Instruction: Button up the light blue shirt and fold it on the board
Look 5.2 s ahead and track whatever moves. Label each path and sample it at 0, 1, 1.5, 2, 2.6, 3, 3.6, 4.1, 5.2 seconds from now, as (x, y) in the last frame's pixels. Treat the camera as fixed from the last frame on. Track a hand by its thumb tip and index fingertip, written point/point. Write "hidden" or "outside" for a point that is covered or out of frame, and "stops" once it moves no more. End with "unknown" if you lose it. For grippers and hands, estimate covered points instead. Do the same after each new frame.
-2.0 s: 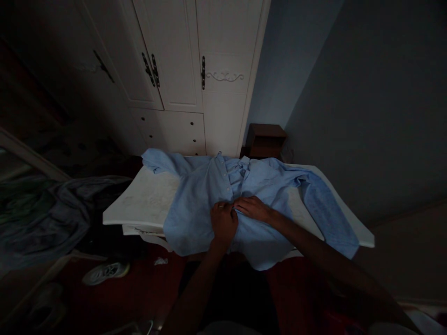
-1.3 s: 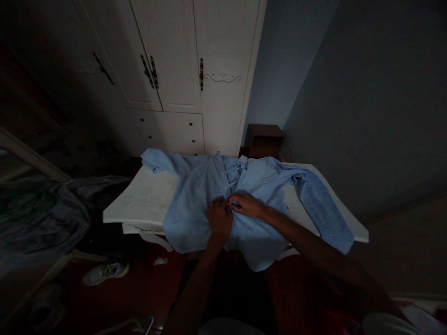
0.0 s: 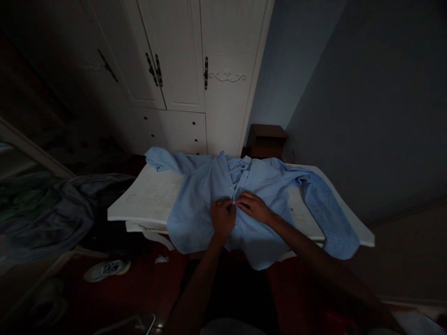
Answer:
left hand: (233, 205)/(234, 203) (233, 203)/(235, 202) (229, 204)/(235, 203) (232, 201)/(235, 203) (231, 200)/(233, 203) (223, 206)/(220, 198) (201, 210)/(194, 194) (168, 213)/(168, 212) unknown
right hand: (237, 205)/(236, 206) (235, 205)/(236, 206) (235, 208)/(236, 208) (235, 207)/(237, 207) (234, 209)/(236, 208) (247, 198)/(247, 193) (262, 214)/(265, 197) (272, 217)/(277, 202) (274, 218)/(276, 203)

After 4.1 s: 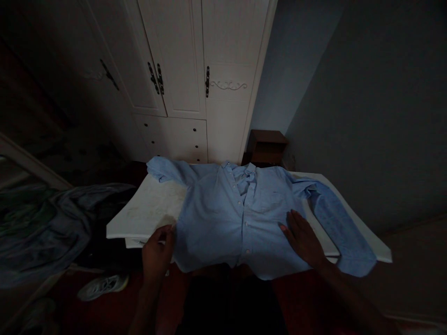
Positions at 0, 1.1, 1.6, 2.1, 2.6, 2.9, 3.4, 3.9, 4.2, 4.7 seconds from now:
right hand: (282, 231)/(286, 214) (284, 232)/(285, 215) (290, 237)/(283, 223) (284, 228)/(277, 216) (255, 208)/(243, 210) (252, 210)/(248, 214) (248, 208)/(247, 211) stops

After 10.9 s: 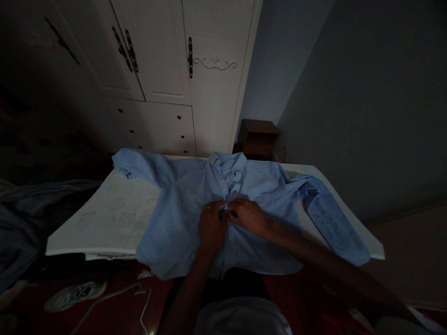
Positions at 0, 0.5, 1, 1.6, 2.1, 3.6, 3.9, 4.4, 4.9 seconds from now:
left hand: (223, 212)/(226, 203) (224, 213)/(229, 210) (225, 220)/(229, 212) (223, 214)/(227, 214) (224, 215)/(226, 215) (228, 224)/(222, 205) (229, 227)/(222, 203) (231, 229)/(226, 207) (226, 236)/(220, 207)
right hand: (229, 213)/(230, 213) (229, 211)/(231, 211) (229, 212)/(227, 212) (226, 214)/(228, 210) (229, 214)/(229, 214) (260, 214)/(262, 194) (255, 214)/(252, 199) (235, 225)/(227, 212) (249, 223)/(246, 199)

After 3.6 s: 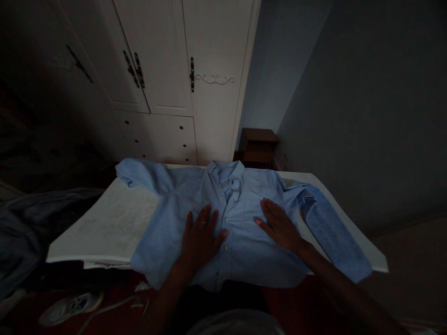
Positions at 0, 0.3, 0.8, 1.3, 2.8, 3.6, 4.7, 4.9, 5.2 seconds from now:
left hand: (224, 233)/(218, 213) (225, 235)/(218, 212) (227, 238)/(223, 215) (221, 245)/(216, 215) (223, 216)/(219, 209) (215, 221)/(212, 208) (130, 252)/(132, 241) (130, 267)/(137, 254) (197, 218)/(200, 213)
right hand: (257, 223)/(259, 202) (252, 223)/(249, 207) (231, 234)/(223, 221) (246, 232)/(243, 207) (225, 219)/(226, 220) (229, 226)/(229, 211) (263, 216)/(264, 201) (264, 208)/(262, 196) (246, 198)/(229, 189)

